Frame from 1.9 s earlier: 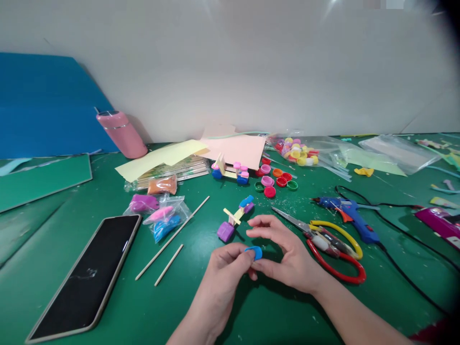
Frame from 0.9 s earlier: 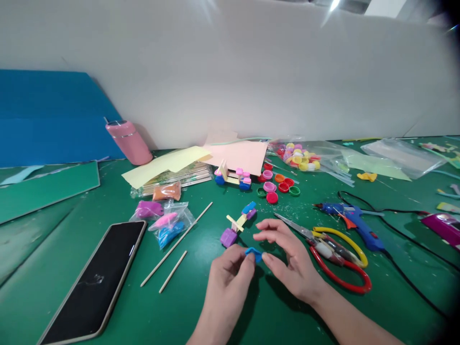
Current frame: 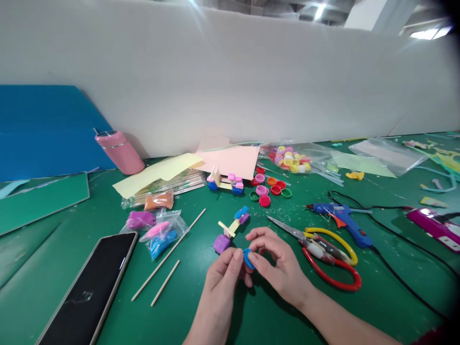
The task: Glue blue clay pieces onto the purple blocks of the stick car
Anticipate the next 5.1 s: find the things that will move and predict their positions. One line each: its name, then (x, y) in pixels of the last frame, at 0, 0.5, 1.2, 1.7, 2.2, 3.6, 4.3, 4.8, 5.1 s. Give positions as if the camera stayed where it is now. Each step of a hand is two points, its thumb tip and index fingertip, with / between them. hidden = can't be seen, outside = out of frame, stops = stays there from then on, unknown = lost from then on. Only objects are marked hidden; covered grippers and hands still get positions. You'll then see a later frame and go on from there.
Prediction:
left hand: (243, 250)/(250, 269) (248, 253)/(253, 267) (251, 256)/(251, 262) (247, 260)/(250, 256) (249, 257)/(252, 253) (251, 266)/(255, 269) (247, 258)/(251, 263) (248, 257)/(254, 256) (242, 250)/(252, 258)
right hand: (251, 256)/(250, 259) (250, 258)/(250, 259) (252, 254)/(249, 257) (250, 257)/(249, 259) (251, 256)/(247, 250) (257, 267)/(244, 262) (259, 261)/(244, 259) (254, 259)/(244, 252) (256, 256)/(245, 252)

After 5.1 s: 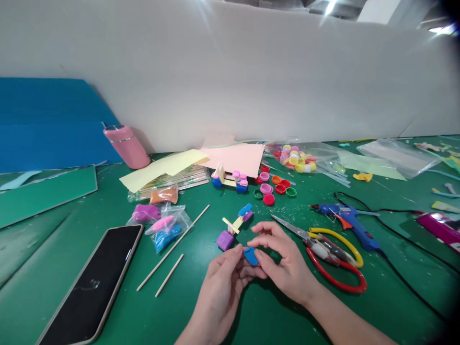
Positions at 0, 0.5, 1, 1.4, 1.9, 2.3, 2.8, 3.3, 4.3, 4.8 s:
left hand: (245, 247)/(256, 254) (246, 247)/(254, 253) (247, 244)/(252, 249) (245, 243)/(251, 249) (255, 253)/(261, 251) (254, 255)/(261, 262) (256, 259)/(263, 269) (259, 261)/(264, 273) (255, 254)/(258, 261) (257, 256)/(264, 256)
right hand: (260, 253)/(248, 248) (255, 248)/(251, 248) (252, 246)/(250, 244) (253, 249)/(249, 244) (257, 245)/(243, 244) (255, 254)/(244, 253) (253, 260)/(243, 258) (255, 258)/(242, 261) (261, 248)/(248, 252) (255, 254)/(250, 253)

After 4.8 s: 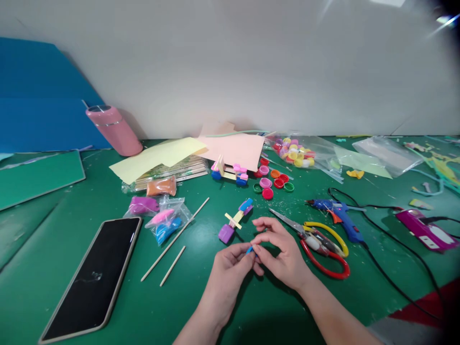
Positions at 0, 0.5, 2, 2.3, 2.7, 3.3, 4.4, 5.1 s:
left hand: (260, 251)/(265, 250) (251, 243)/(263, 248) (254, 242)/(265, 249) (247, 238)/(262, 250) (245, 237)/(259, 244) (251, 241)/(259, 244) (245, 238)/(259, 247) (250, 241)/(260, 246)
right hand: (257, 248)/(252, 247) (257, 240)/(253, 242) (255, 240)/(247, 239) (262, 237)/(249, 234) (255, 249)/(246, 235) (253, 253)/(245, 237) (256, 244)/(249, 241) (257, 245)/(250, 243)

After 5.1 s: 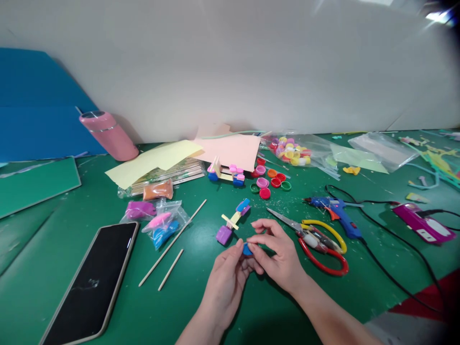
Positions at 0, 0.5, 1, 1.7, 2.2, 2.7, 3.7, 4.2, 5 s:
left hand: (247, 242)/(257, 247) (245, 241)/(257, 248) (241, 239)/(252, 243) (246, 244)/(251, 247) (251, 248)/(253, 254) (253, 249)/(253, 250) (246, 247)/(250, 240) stops
right hand: (254, 245)/(248, 244) (255, 245)/(247, 240) (250, 259)/(244, 242) (254, 253)/(246, 236) (254, 254)/(244, 245) (255, 250)/(247, 238) (254, 243)/(248, 241) stops

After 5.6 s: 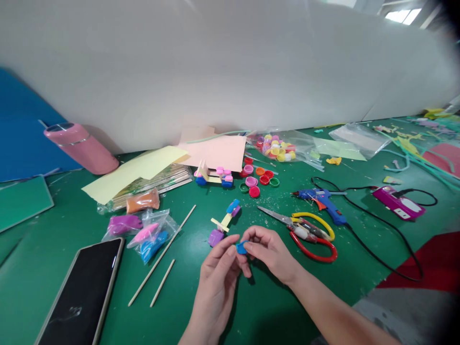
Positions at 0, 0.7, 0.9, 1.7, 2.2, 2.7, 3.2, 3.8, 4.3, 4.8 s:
left hand: (239, 249)/(240, 239) (252, 258)/(247, 242) (251, 258)/(245, 241) (240, 249)/(240, 242) (238, 247)/(240, 242) (236, 246)/(239, 242) (232, 245)/(235, 240) (246, 255)/(243, 239) stops
right hand: (243, 243)/(244, 247) (245, 242)/(247, 248) (245, 243)/(246, 247) (240, 247)/(245, 247) (240, 246)/(245, 248) (241, 245)/(243, 247) (246, 255)/(240, 250) (250, 249)/(245, 248) stops

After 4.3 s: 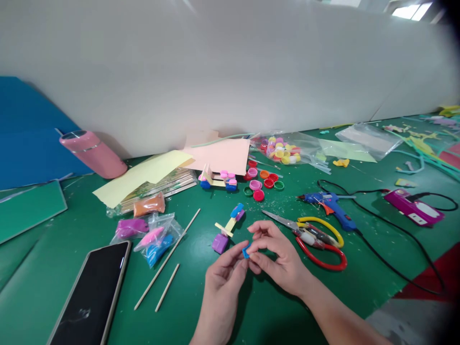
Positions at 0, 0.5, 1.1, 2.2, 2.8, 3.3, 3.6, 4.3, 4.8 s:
small blue clay piece: (246, 252) (247, 253) (246, 255) (247, 254) (245, 258) (242, 256) (240, 258) (241, 260) (246, 266)
left hand: (251, 260)/(248, 244) (249, 261)/(248, 245) (244, 256)/(246, 246) (241, 253)/(247, 246) (248, 256)/(248, 251) (244, 254)/(244, 250) (242, 253)/(240, 253) (243, 255)/(240, 256) (250, 261)/(245, 259)
right hand: (255, 256)/(248, 255) (253, 257)/(248, 259) (253, 263)/(246, 255) (255, 247)/(253, 255) (250, 253)/(252, 264) (252, 257)/(239, 250) (251, 260)/(236, 251) (248, 265)/(233, 253) (251, 260)/(239, 261)

